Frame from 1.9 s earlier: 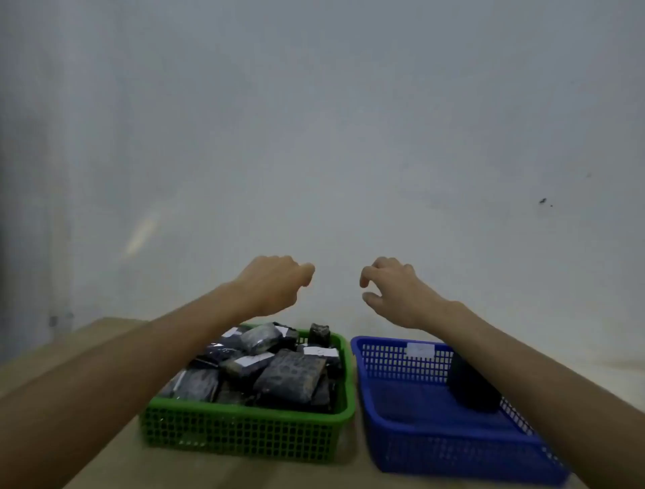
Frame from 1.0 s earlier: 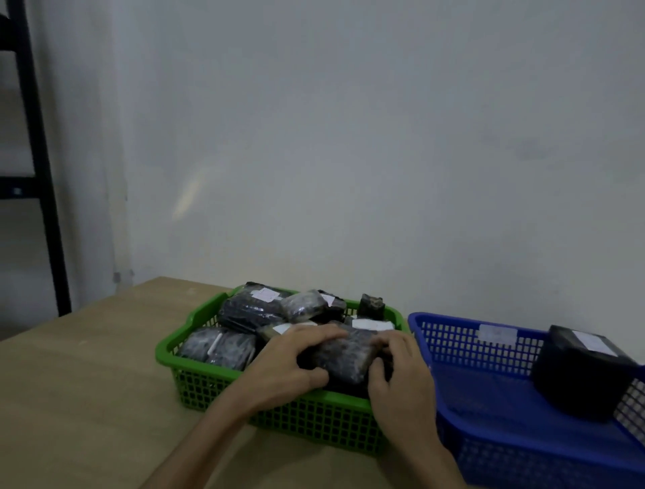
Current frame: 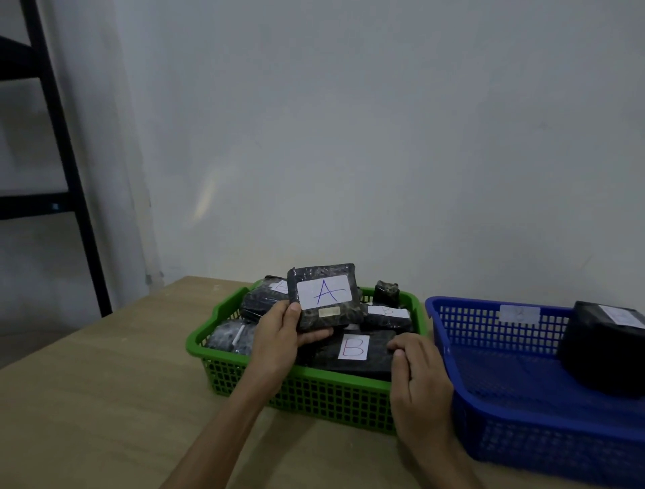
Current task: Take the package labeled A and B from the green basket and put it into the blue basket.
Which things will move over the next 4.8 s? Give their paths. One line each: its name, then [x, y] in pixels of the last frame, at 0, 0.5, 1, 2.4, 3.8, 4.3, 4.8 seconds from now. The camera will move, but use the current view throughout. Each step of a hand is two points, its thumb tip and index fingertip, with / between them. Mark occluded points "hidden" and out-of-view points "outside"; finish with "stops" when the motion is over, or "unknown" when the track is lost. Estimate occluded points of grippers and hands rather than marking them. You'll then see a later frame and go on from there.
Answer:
flat square package with blue A label: [326, 295] [337, 315] [312, 246] [339, 277] stops
tiny black package labeled B: [386, 293] [386, 293] [386, 293] [381, 288] [374, 290] [428, 261] [460, 335]
left hand: [294, 303]/[312, 310] [315, 310]/[310, 302] [290, 251]/[284, 243] [303, 274]/[304, 280] [307, 279]/[307, 285] [322, 263]/[322, 273] [373, 271]/[369, 276]
right hand: [401, 349]/[387, 349] [396, 348]/[384, 347] [369, 310]/[368, 316] [373, 294]/[382, 293] [378, 298]/[389, 285] [430, 270]/[439, 269] [462, 339]/[473, 337]

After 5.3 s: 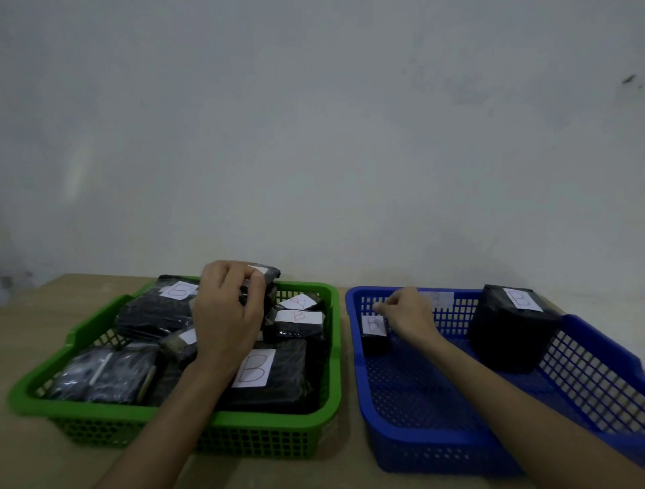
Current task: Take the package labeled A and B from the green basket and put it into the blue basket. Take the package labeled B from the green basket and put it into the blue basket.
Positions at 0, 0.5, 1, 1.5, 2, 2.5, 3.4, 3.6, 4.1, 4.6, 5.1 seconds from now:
flat matte black package labeled B: [262, 374] [265, 372] [258, 366] [347, 318] [428, 313] [429, 348] [404, 335] [405, 335] [423, 339] stops
glossy rectangular package labeled B: [183, 342] [183, 342] [183, 342] [183, 342] [183, 342] [183, 342] [183, 342] [183, 342] [214, 378] [178, 347] [175, 349]
small flat olive-black package labeled B: hidden hidden hidden [288, 388] [288, 388] [288, 388] [288, 388] [288, 388] [288, 388] [278, 385] [280, 355]
left hand: [253, 271]/[253, 278] [232, 263]/[245, 258] [233, 324]/[243, 319] [205, 334]/[215, 315] [295, 312]/[302, 302] [372, 359]/[381, 330] [374, 358]/[381, 331] [358, 343]/[372, 324] [226, 397]/[202, 364] [174, 328]/[179, 341] [173, 330]/[174, 344]
right hand: [376, 304]/[387, 321] [254, 374]/[294, 373] [264, 363]/[282, 355] [359, 298]/[360, 296] [453, 299]/[451, 298] [455, 334]/[454, 330] [421, 341]/[409, 325] [421, 342]/[419, 334] [293, 341]/[287, 343] [260, 394]/[291, 361] [278, 368]/[284, 328]

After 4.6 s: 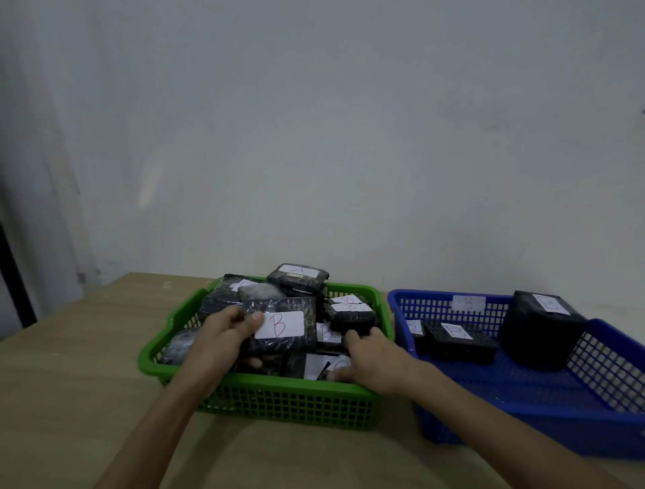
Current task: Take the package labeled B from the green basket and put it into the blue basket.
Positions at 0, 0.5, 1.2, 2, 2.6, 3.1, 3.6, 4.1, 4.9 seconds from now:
glossy rectangular package labeled B: [279, 325] [277, 326] [399, 301] [445, 357] [446, 376] stops
small flat olive-black package labeled B: [341, 367] [346, 340] [521, 315] [537, 379] [514, 374] [492, 374] stops
thick black package with wide B label: [351, 315] [351, 315] [351, 315] [351, 315] [351, 315] [351, 315] [351, 315] [348, 314] [356, 296]
left hand: [261, 314]/[261, 326] [260, 316]/[259, 328] [387, 295]/[389, 269] [438, 335]/[437, 327] [447, 369]/[443, 353] [452, 376]/[452, 358] [448, 302]/[425, 315] [286, 288]/[296, 290] [319, 357]/[316, 316]
right hand: [327, 373]/[348, 349] [345, 351]/[346, 319] [519, 316]/[515, 294] [540, 377]/[528, 353] [526, 370]/[513, 357] [505, 375]/[507, 368] [490, 334]/[498, 338] [351, 323]/[356, 300] [362, 323]/[362, 285]

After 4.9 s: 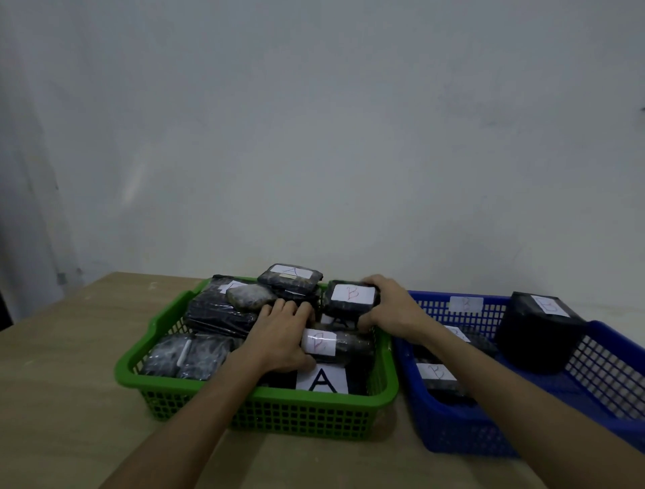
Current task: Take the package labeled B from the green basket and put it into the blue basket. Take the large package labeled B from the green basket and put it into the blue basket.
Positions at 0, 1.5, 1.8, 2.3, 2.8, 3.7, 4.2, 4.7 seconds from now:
thick black package with wide B label: [352, 298] [528, 348] [532, 353] [553, 361] [458, 354] [442, 363] stops
long narrow package labeled B: [322, 344] [484, 402] [481, 407] [499, 407] [493, 405] stops
large square glossy package labeled B: [222, 308] [222, 308] [222, 308] [222, 308] [222, 308] [222, 308] [222, 308] [236, 300]
small gray wrapped package labeled A: [250, 295] [250, 295] [250, 295] [250, 295] [250, 295] [250, 295] [250, 295] [271, 305]
left hand: [313, 363]/[309, 320] [474, 405]/[446, 376] [469, 407]/[458, 385] [498, 404]/[482, 388] [425, 315]/[440, 313] [419, 317]/[432, 319] [198, 280]/[187, 294] [236, 294]/[198, 299]
right hand: [358, 327]/[357, 287] [543, 383]/[520, 337] [554, 384]/[518, 337] [576, 389]/[540, 353] [473, 373]/[457, 339] [459, 355]/[461, 333] [303, 309]/[292, 290] [254, 302]/[267, 279]

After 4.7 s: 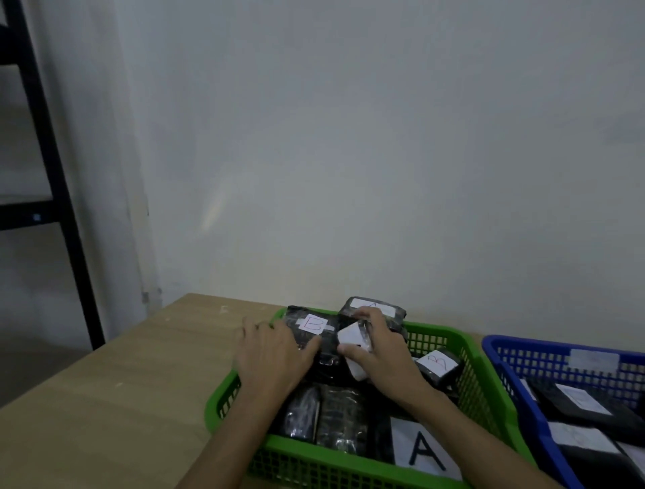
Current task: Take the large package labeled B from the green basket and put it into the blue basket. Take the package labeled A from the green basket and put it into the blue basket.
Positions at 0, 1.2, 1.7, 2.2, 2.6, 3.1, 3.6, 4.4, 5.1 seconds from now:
large square glossy package labeled B: [311, 335] [286, 313] [294, 310] [329, 293] [410, 304] outside outside outside outside
small gray wrapped package labeled A: [356, 347] [417, 316] [423, 341] [429, 351] stops
left hand: [318, 332]/[276, 333] [293, 312]/[252, 313] [302, 312]/[262, 306] [320, 317]/[300, 300] [388, 325]/[376, 308] outside outside outside [412, 344]/[415, 323]
right hand: [338, 344]/[351, 317] [439, 306]/[436, 300] [452, 329]/[441, 335] [431, 324]/[435, 314] [427, 324]/[417, 316] outside outside outside [416, 378]/[442, 334]

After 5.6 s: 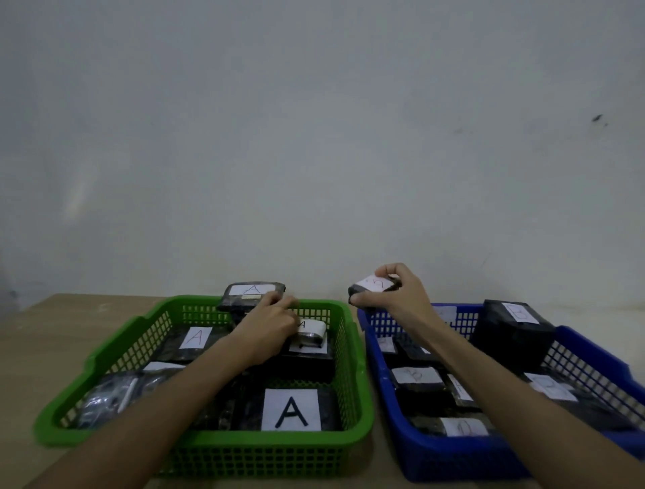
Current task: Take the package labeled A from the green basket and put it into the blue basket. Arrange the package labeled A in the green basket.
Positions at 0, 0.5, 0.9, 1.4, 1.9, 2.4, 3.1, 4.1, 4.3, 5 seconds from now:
small black oblong package labeled B: [373, 287] [400, 306] [475, 304] [483, 335] [472, 346] [478, 351] [476, 357] hidden hidden hidden
small shiny dark package labeled A: hidden hidden hidden hidden hidden hidden hidden [154, 403] [157, 404] [208, 325]
left hand: [278, 329]/[294, 326] [380, 313]/[371, 284] [412, 321]/[407, 300] [409, 329]/[409, 333] [409, 330]/[404, 341] [409, 333]/[406, 341] [273, 280]/[289, 278] [120, 341]/[149, 336] [118, 341]/[146, 337] [117, 347]/[148, 335]
right hand: [351, 298]/[374, 275] [367, 324]/[404, 263] [449, 312]/[472, 280] [497, 366]/[462, 317] [481, 370]/[464, 337] [489, 348]/[483, 352] [397, 298]/[378, 288] [145, 422]/[133, 374] [156, 420]/[134, 377] [217, 313]/[211, 320]

